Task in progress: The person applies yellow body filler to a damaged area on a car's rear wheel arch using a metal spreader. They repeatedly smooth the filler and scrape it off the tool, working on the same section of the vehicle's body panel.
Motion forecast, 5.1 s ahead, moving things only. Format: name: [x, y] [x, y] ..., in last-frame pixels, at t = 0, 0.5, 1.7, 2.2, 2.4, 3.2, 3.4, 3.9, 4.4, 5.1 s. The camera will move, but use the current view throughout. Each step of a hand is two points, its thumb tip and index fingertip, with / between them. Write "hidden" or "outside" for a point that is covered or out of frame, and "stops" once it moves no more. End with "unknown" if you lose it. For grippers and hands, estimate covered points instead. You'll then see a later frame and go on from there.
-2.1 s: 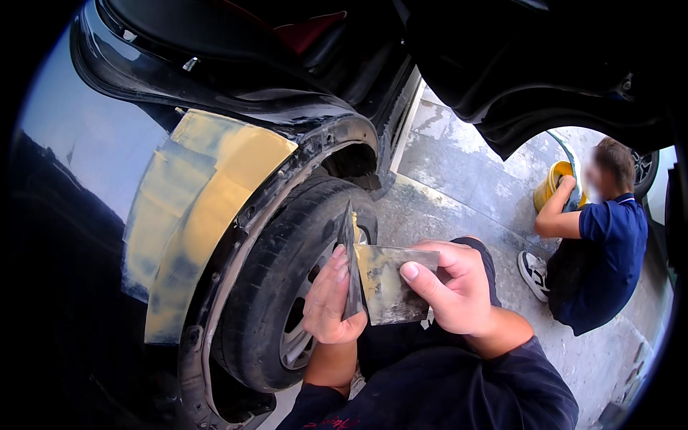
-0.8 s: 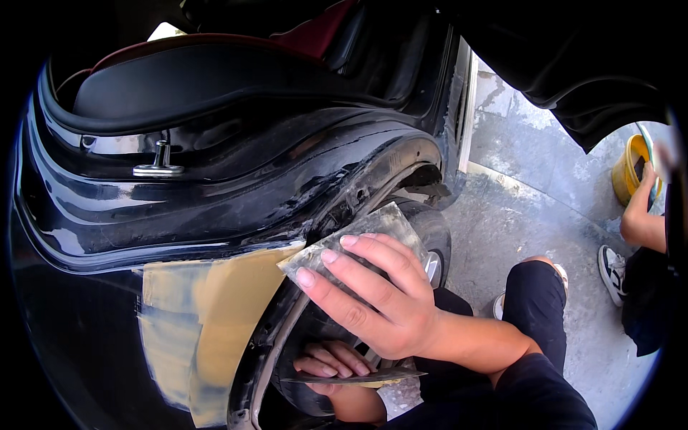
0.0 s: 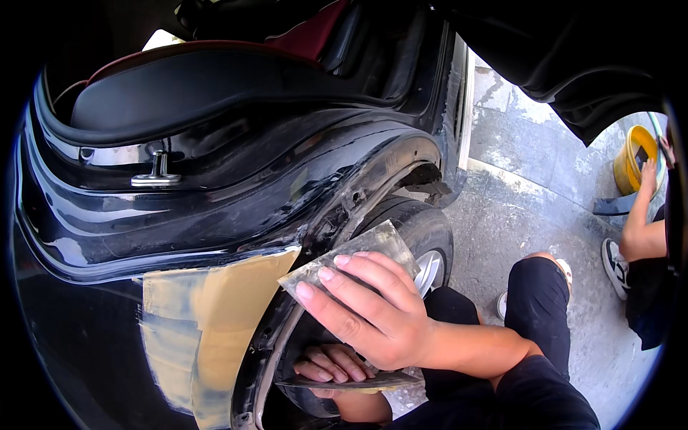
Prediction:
metal filler spreader: [348, 267] [345, 260] [349, 263] [345, 257] [344, 254] [373, 379] [391, 386] [283, 249] [390, 348] [439, 374]
metal spreader with yellow filler: [350, 383] [349, 383] [350, 383] [350, 383] [349, 383] [331, 360] [337, 388] [349, 387] [359, 379] [379, 377]
left hand: [298, 374]/[326, 375] [308, 378]/[326, 375] [308, 379]/[325, 374] [311, 380]/[328, 375] [314, 383]/[328, 376] [308, 373]/[314, 355] [306, 396]/[309, 374] [309, 396]/[317, 381] [320, 390]/[323, 379] [335, 371]/[353, 367]
right hand: [334, 313]/[313, 291] [323, 306]/[304, 282] [331, 304]/[314, 283] [328, 310]/[303, 284] [322, 305]/[300, 275] [422, 377]/[387, 373] [439, 377]/[406, 377] [356, 282]/[297, 253] [425, 361]/[385, 345] [438, 366]/[434, 360]

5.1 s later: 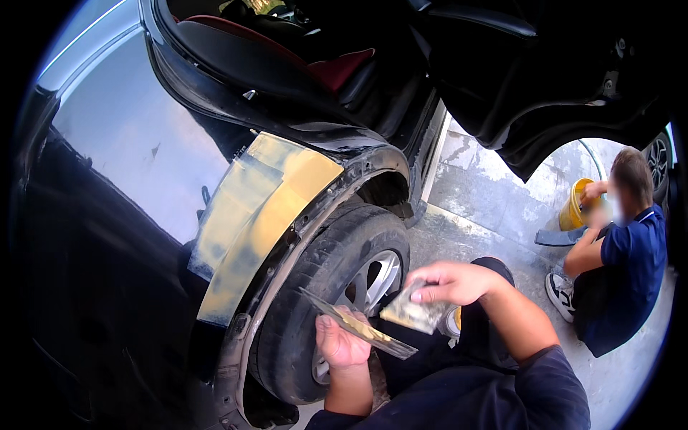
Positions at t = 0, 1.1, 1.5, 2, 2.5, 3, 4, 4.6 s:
metal filler spreader: [414, 309] [359, 242] [320, 264] [351, 253] [332, 255] [310, 306] [385, 323] [425, 280]
metal spreader with yellow filler: [358, 325] [346, 374] [330, 392] [335, 390] [337, 385] [334, 403] [342, 330] [332, 327]
left hand: [317, 318]/[335, 312] [313, 367]/[322, 360] [302, 377]/[312, 378] [306, 378]/[315, 375] [314, 382]/[320, 375] [303, 388]/[315, 389] [333, 359]/[322, 343] [323, 348]/[318, 330]
right hand: [414, 297]/[408, 300] [364, 231]/[356, 147] [335, 260]/[315, 174] [351, 240]/[363, 165] [346, 250]/[350, 166] [334, 296]/[290, 238] [389, 320]/[398, 319] [437, 270]/[425, 256]

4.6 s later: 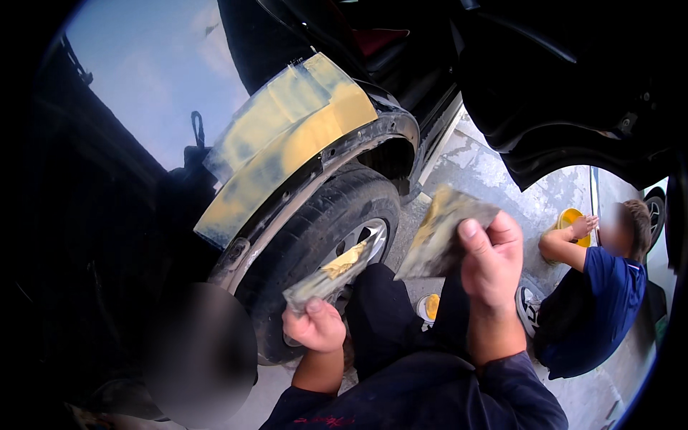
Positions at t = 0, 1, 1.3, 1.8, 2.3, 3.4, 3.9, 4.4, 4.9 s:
metal filler spreader: [446, 233] [456, 292] [445, 269] [416, 266] [454, 228] [322, 160] [302, 186] [293, 183] [305, 169]
metal spreader with yellow filler: [331, 274] [398, 260] [366, 256] [378, 258] [356, 273] [324, 287] [301, 295] [312, 295] [320, 296]
left hand: [317, 297]/[315, 275] [356, 246]/[373, 232] [342, 283]/[346, 261] [377, 285]/[370, 269] [353, 279]/[352, 265] [292, 299]/[289, 284] [285, 299]/[291, 272] [290, 305]/[277, 259] [286, 305]/[296, 288]
right hand: [460, 225]/[450, 210] [457, 268]/[441, 265] [455, 269]/[455, 263] [420, 271]/[425, 265] [470, 221]/[461, 202] [305, 207]/[276, 194] [284, 244]/[252, 238] [281, 242]/[246, 233] [295, 229]/[260, 208]

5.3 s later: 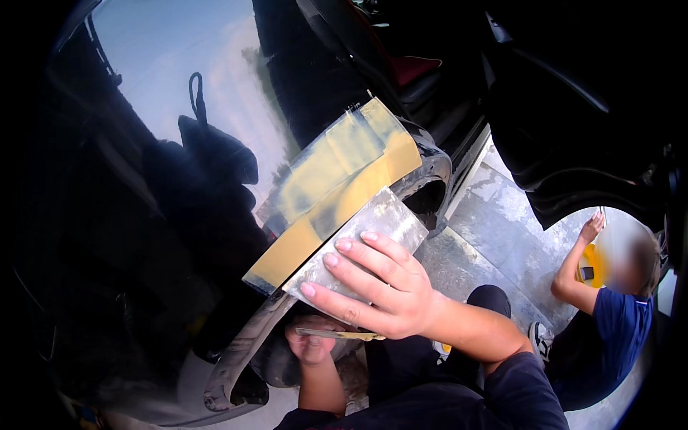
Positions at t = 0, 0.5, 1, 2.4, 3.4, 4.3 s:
metal filler spreader: [356, 256] [361, 209] [385, 220] [400, 200] [408, 190] [402, 181]
right hand: [342, 295]/[316, 288] [351, 255]/[321, 240] [370, 262]/[344, 245] [391, 236]/[367, 217] [397, 223]/[377, 205] [389, 216]/[366, 197]

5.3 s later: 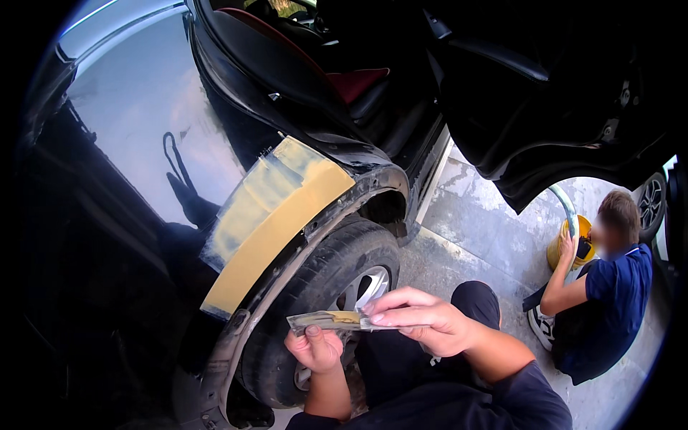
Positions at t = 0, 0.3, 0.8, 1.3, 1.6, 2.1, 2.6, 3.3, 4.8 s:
metal filler spreader: [378, 318] [410, 315] [435, 297] [472, 303] [639, 261] hidden [659, 202] [375, 169] [458, 142]
metal spreader with yellow filler: [333, 320] [344, 330] [361, 333] [364, 333] [373, 339] [375, 343] [374, 349] [350, 381] [480, 258]
black rear car door: [537, 95] [537, 95] [537, 95] [537, 95] [537, 95] [538, 79] [527, 73] [362, 61] [366, 52]
left hand: [311, 331]/[310, 314] [306, 333]/[309, 316] [322, 329]/[330, 316] [325, 320]/[339, 315] [336, 328]/[348, 320] [343, 332]/[351, 319] [341, 338]/[351, 326] [317, 375]/[329, 365] [483, 240]/[491, 225]
right hand: [398, 330]/[373, 321] [424, 316]/[407, 306] [448, 275]/[434, 269] [478, 282]/[469, 275] [660, 253]/[662, 201] unknown

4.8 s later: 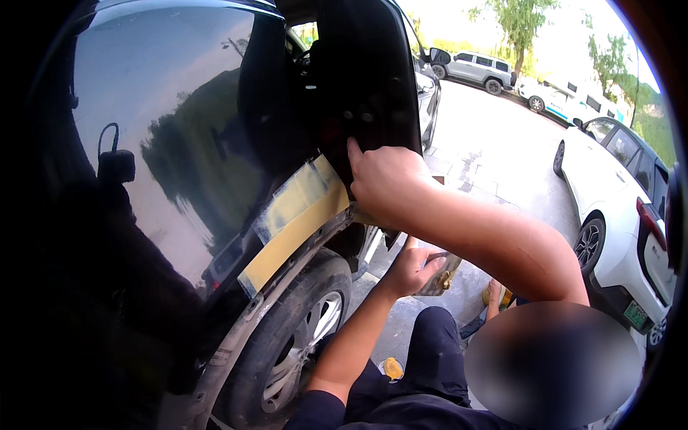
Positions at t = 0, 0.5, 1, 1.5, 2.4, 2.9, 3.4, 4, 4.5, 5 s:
metal filler spreader: [435, 182] [430, 158] [411, 259] [484, 275] [439, 284] [449, 248] [438, 250] [413, 238] [413, 240] [411, 248]
metal spreader with yellow filler: [439, 274] [446, 277] [427, 282] [407, 288] [404, 272] [424, 300] [409, 257] [390, 247] [390, 253] [390, 256]
black rear car door: [371, 107] [381, 112] [389, 110] [368, 118] [347, 139] stops
left hand: [441, 259]/[446, 249] [447, 265]/[447, 256] [440, 274]/[437, 236] [395, 280]/[398, 274] [389, 281]/[371, 260] [414, 300]/[412, 294] [397, 261]/[394, 261] [385, 258]/[390, 250] [388, 264]/[389, 255] [390, 267]/[391, 257]
right hand: [373, 185]/[361, 143] [389, 189]/[384, 173] [421, 228]/[438, 221] [486, 257]/[479, 258] [451, 275]/[443, 276] [461, 242]/[454, 238] [441, 249]/[434, 243] [428, 250]/[422, 235] [422, 257]/[416, 240] [421, 260]/[417, 243]

